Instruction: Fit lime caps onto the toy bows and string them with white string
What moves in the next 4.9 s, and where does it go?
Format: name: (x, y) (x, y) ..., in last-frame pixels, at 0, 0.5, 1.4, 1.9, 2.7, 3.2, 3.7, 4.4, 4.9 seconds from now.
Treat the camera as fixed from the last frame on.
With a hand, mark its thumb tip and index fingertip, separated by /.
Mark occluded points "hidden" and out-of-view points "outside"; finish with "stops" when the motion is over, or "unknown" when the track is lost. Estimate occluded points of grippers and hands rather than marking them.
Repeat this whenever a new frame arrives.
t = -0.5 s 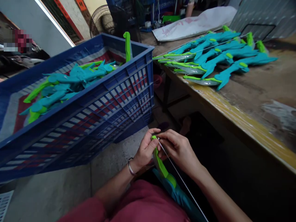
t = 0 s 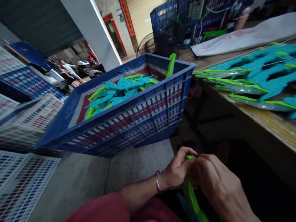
teal and lime toy bow: (194, 210) (189, 196) outside outside outside (195, 201) (200, 198) outside outside
white bow string: (214, 207) (206, 190) outside outside hidden hidden hidden hidden outside
left hand: (196, 162)/(196, 155) (193, 165)/(195, 167) (200, 172)/(204, 171) (213, 174)/(214, 171) (209, 171)/(206, 170) (208, 173)/(204, 172) (212, 174)/(209, 174) (217, 182)/(213, 181) (212, 177)/(209, 178)

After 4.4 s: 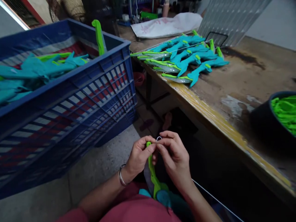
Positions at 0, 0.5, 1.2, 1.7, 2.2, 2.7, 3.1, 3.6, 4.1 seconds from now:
teal and lime toy bow: (171, 200) (166, 198) (167, 200) (164, 198) (165, 198) (169, 200) (168, 199) (166, 198) (165, 199)
white bow string: (215, 199) (215, 197) (219, 199) (215, 197) (216, 196) (223, 201) (222, 199) stops
right hand: (160, 144)/(156, 147) (155, 140)/(157, 145) (159, 142)/(157, 144) (160, 141)/(157, 146) (157, 142)/(155, 144) (160, 147)/(155, 148) (159, 142)/(159, 144) (159, 144)/(157, 147) (164, 142)/(162, 148)

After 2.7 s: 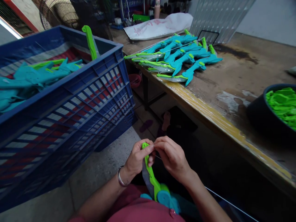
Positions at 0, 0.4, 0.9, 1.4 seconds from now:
right hand: (159, 148)/(153, 150) (157, 144)/(157, 145) (158, 145)/(156, 148) (163, 143)/(160, 149)

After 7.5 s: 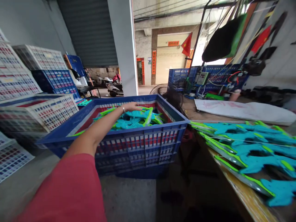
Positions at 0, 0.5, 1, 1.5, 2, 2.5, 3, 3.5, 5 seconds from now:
teal and lime toy bow: (138, 117) (136, 120) (152, 97) outside outside outside outside outside outside
left hand: (145, 110)/(141, 108) (143, 119)/(143, 117) (190, 104)/(194, 91) outside outside outside outside outside outside

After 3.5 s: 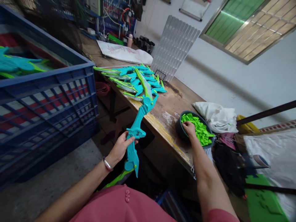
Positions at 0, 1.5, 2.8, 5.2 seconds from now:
teal and lime toy bow: (135, 133) (133, 133) (136, 132) (112, 143)
lime plastic cap: (184, 123) (137, 135) (138, 133) hidden
right hand: (181, 121)/(183, 121) (141, 136)/(139, 135) (151, 134)/(150, 132) (115, 157)/(115, 151)

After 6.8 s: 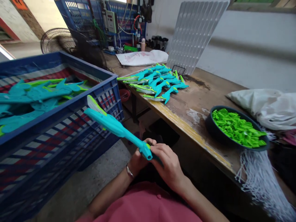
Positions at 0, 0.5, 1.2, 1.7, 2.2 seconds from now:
teal and lime toy bow: (145, 150) (143, 155) (143, 158) (157, 170) hidden
lime plastic cap: (148, 146) (142, 159) (143, 162) (157, 175) hidden
white bow string: hidden hidden (241, 161) (225, 151) (162, 163)
left hand: (140, 152)/(151, 142) (145, 151)/(147, 143) (144, 151)/(146, 145) (158, 167)/(163, 157) unknown
right hand: (151, 158)/(148, 148) (172, 161)/(167, 157) (241, 161)/(241, 162) (213, 156)/(210, 161) (171, 158)/(167, 162)

